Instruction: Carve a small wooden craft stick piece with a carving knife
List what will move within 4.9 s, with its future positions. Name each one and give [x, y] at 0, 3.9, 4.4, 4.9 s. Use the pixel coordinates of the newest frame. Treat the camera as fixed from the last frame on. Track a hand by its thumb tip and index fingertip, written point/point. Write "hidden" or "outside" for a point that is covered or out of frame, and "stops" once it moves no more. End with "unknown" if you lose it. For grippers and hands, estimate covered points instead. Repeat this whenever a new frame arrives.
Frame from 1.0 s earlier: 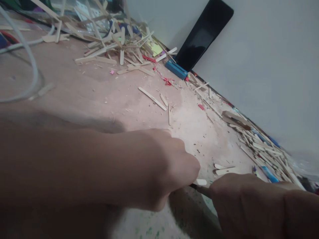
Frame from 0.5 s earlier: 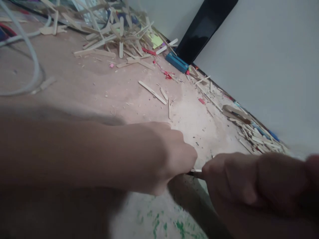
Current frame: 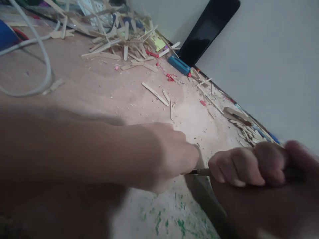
left hand: [167, 171]/[171, 174] [169, 163]/[170, 165] [171, 164]/[169, 168] [172, 167]/[173, 170]

